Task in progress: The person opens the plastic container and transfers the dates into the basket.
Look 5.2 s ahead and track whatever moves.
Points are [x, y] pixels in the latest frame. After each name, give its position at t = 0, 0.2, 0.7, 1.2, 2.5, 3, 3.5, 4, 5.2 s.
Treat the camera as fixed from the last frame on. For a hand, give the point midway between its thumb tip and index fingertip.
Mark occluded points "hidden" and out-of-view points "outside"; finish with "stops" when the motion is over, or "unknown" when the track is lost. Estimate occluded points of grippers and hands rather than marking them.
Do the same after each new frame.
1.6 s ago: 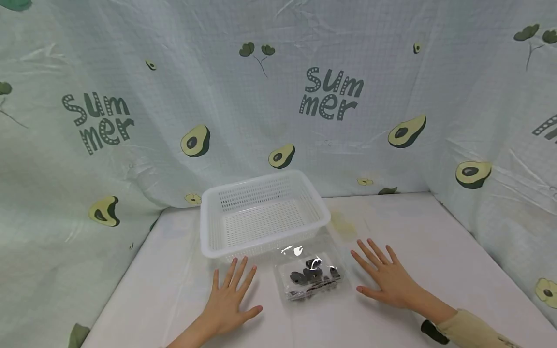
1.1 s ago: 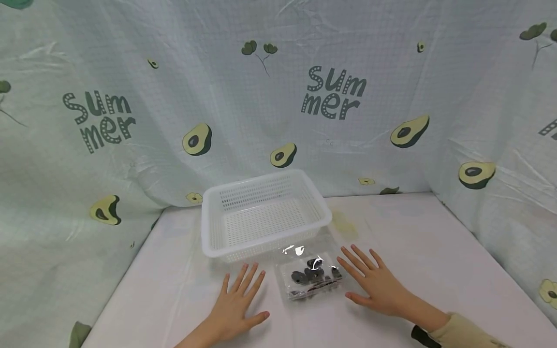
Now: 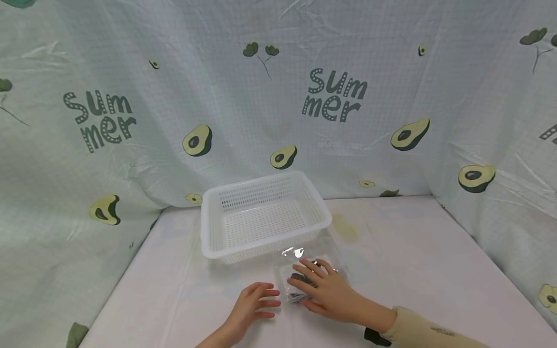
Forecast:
left hand: [268, 285] [272, 286] [275, 288] [278, 287] stops
right hand: [290, 292] [285, 295] [284, 295] [282, 297] [284, 294] [286, 287] [289, 294] [301, 291] [341, 277]

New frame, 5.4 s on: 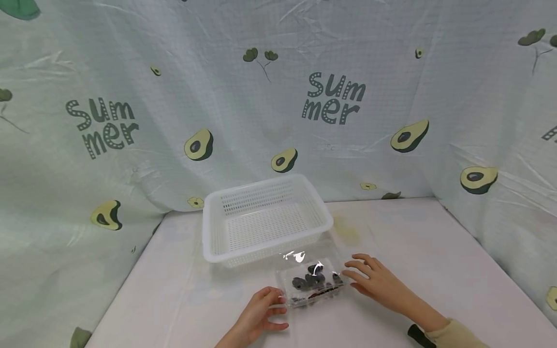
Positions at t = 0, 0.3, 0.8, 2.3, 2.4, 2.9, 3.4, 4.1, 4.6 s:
left hand: [279, 293] [279, 293] [280, 292] [282, 295] [282, 295] [285, 298] [283, 298] [285, 285] [301, 283]
right hand: [343, 279] [348, 278] [348, 271] [334, 225] [334, 224] [338, 220] [343, 233] [330, 264] [322, 267]

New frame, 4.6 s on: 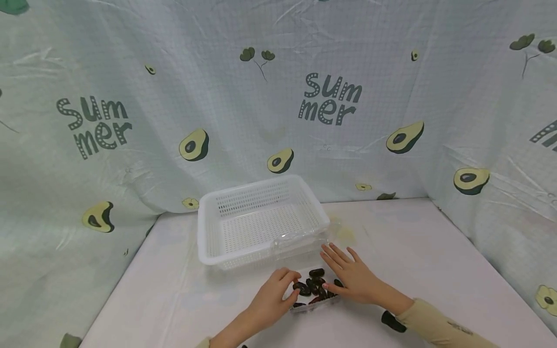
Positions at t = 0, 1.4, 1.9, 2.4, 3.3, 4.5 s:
dark brown date: [303, 289] [305, 289] [305, 290] [305, 290] [307, 285] [288, 288]
left hand: [297, 285] [302, 288] [302, 285] [301, 283] [301, 278] [278, 286]

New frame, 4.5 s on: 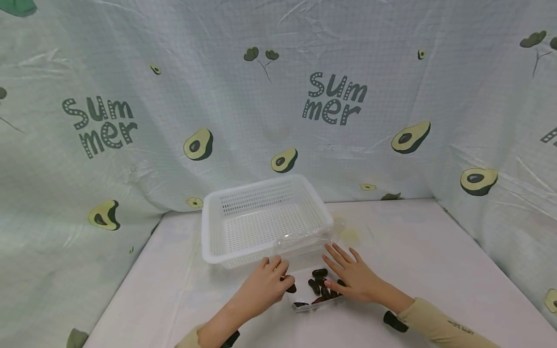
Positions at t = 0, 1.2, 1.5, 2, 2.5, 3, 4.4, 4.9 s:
dark brown date: [291, 288] [254, 259] [250, 243] [253, 222] [256, 210] [256, 202] [253, 216] [253, 216]
left hand: [281, 286] [246, 256] [242, 239] [246, 219] [249, 208] [250, 201] [248, 200] [257, 205]

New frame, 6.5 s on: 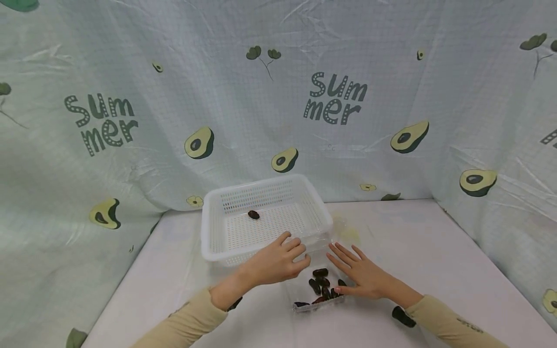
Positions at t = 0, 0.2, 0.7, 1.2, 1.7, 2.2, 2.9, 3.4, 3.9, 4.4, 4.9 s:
dark brown date: [315, 286] [315, 286] [315, 286] [315, 286] [315, 290] [316, 291] [314, 290] [310, 288] [305, 286] [291, 287] [268, 282]
left hand: [300, 263] [308, 273] [313, 281] [310, 284] [308, 285] [311, 287] [308, 284] [305, 282] [295, 283] [280, 284] [257, 278]

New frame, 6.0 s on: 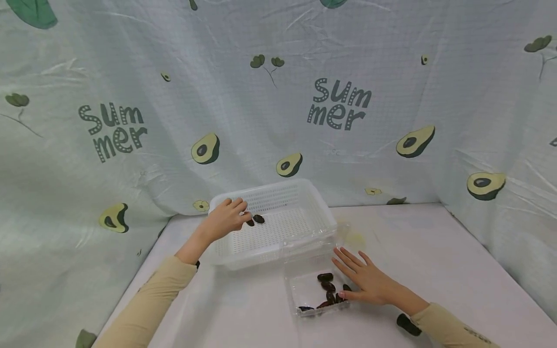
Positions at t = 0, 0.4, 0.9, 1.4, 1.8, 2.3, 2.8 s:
dark brown date: [250, 221] [251, 206] [248, 202] [246, 206] [247, 221] stops
left hand: [239, 218] [243, 204] [241, 199] [241, 201] [241, 202] [244, 202] [253, 209]

